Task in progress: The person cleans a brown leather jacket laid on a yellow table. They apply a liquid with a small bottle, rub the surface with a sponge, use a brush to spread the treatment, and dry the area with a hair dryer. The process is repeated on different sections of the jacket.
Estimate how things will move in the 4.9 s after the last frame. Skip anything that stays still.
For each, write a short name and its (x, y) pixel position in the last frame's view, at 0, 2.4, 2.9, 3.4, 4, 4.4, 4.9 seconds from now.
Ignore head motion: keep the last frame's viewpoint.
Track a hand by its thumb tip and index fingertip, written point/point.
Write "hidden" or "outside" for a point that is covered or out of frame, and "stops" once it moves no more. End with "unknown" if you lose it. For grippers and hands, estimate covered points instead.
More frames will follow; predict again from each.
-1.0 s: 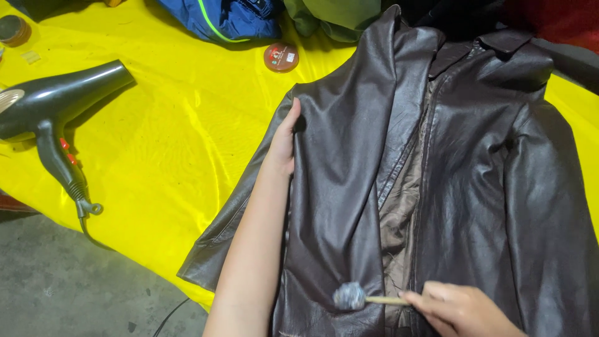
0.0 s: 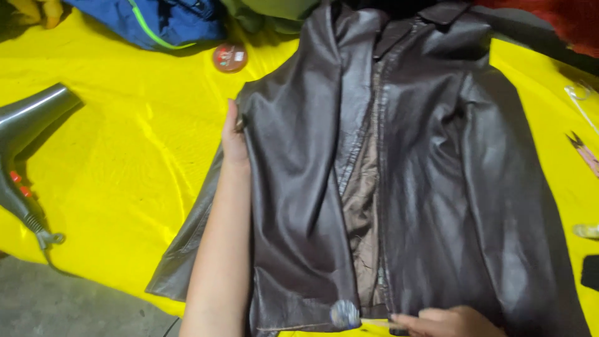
black and gold hair dryer: (17, 131) outside outside (95, 185) (127, 256) (11, 119) outside
left hand: (233, 100)/(260, 91) (15, 171)/(22, 179) (35, 185)/(29, 182) (118, 250)/(123, 225) (82, 305)/(109, 255) (49, 213)/(33, 168) outside/(79, 321)

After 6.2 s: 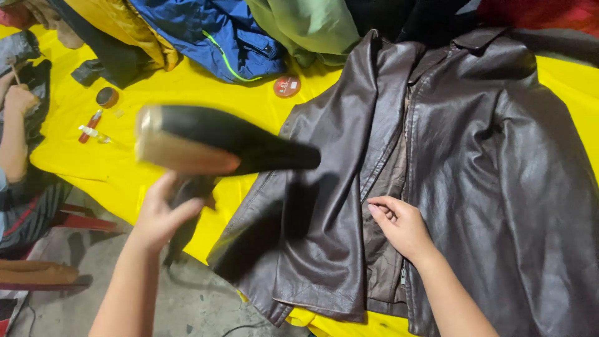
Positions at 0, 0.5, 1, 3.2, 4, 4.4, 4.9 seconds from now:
brown leather jacket: (412, 178) (412, 178) (412, 178) (412, 178) (404, 190) stops
black and gold hair dryer: (208, 145) (207, 253) hidden hidden (137, 152) stops
left hand: (199, 205)/(200, 177) (167, 291)/(177, 262) unknown
right hand: (372, 209)/(367, 203) (372, 207)/(367, 201) (371, 207)/(367, 201) (322, 254)/(319, 214) (352, 229)/(358, 205) (367, 276)/(371, 247) outside/(414, 279)

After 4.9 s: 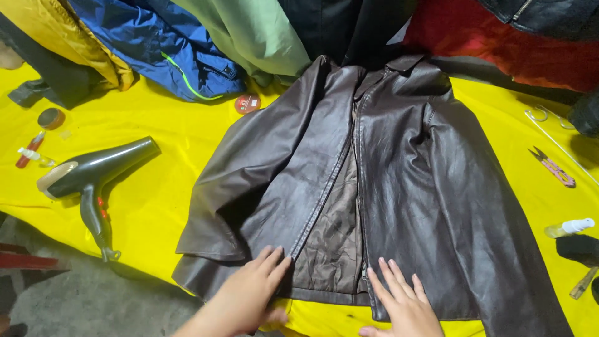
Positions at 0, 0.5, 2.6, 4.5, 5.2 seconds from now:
brown leather jacket: (356, 192) (358, 193) (345, 174) (359, 174) (357, 188)
left hand: (281, 316)/(286, 260) (243, 293)/(261, 255) (397, 155)/(384, 133) (450, 136)/(438, 107) (353, 195)/(325, 197)
right hand: (360, 330)/(370, 271) (401, 298)/(391, 271) outside (447, 301)/(456, 271) (413, 251)/(436, 260)

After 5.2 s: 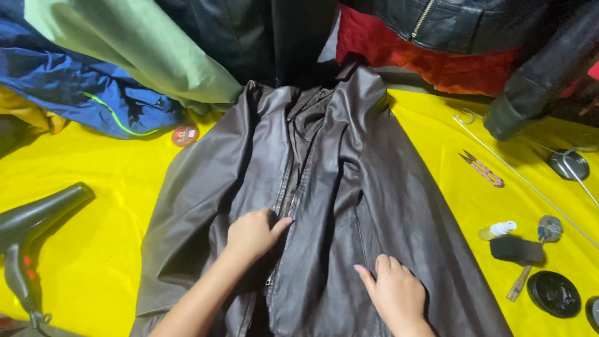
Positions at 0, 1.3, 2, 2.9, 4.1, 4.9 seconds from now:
brown leather jacket: (299, 211) (291, 211) (299, 213) (306, 199) stops
left hand: (291, 220)/(267, 225) (275, 211)/(265, 211) (268, 274)/(251, 269) (350, 141)/(339, 121) (341, 327)/(343, 258) (318, 312)/(339, 277)
right hand: (359, 269)/(383, 276) (416, 241)/(424, 263) (369, 328)/(364, 284) (354, 303)/(352, 263) (356, 293)/(362, 257) (455, 289)/(449, 269)

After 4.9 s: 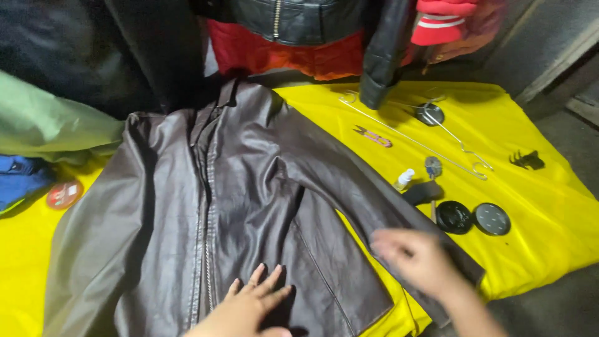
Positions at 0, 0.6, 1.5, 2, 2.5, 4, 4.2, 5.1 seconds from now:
black sponge: (423, 193) (423, 193) hidden hidden (242, 214) hidden hidden (365, 325)
left hand: (280, 329)/(290, 284) (233, 222)/(220, 198) (211, 223)/(218, 201) (209, 223)/(215, 202) (225, 223)/(230, 208) (263, 240)/(255, 215) (264, 242)/(257, 212) (255, 258)/(277, 234)
right hand: (386, 250)/(377, 235) (432, 207)/(425, 181) (234, 229)/(224, 219) outside (247, 221)/(238, 208) (372, 332)/outside unknown

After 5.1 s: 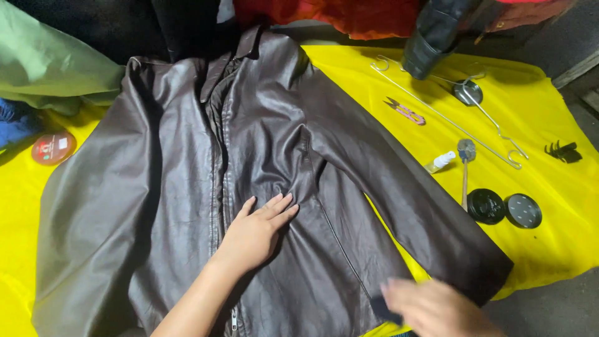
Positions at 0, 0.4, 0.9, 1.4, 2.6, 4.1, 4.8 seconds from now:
black sponge: (386, 308) (329, 165) (416, 319) (336, 175) hidden (413, 130) (413, 130)
left hand: (270, 232)/(296, 208) (272, 233)/(297, 208) (272, 232)/(299, 209) (274, 230)/(299, 207) (271, 230)/(294, 209) (274, 230)/(298, 211) (177, 169)/(187, 166)
right hand: (402, 317)/(388, 302) (330, 184)/(319, 175) (431, 326)/(414, 314) (351, 193)/(342, 182) (370, 262)/(348, 256) (447, 145)/(454, 136) (268, 185)/(271, 181)

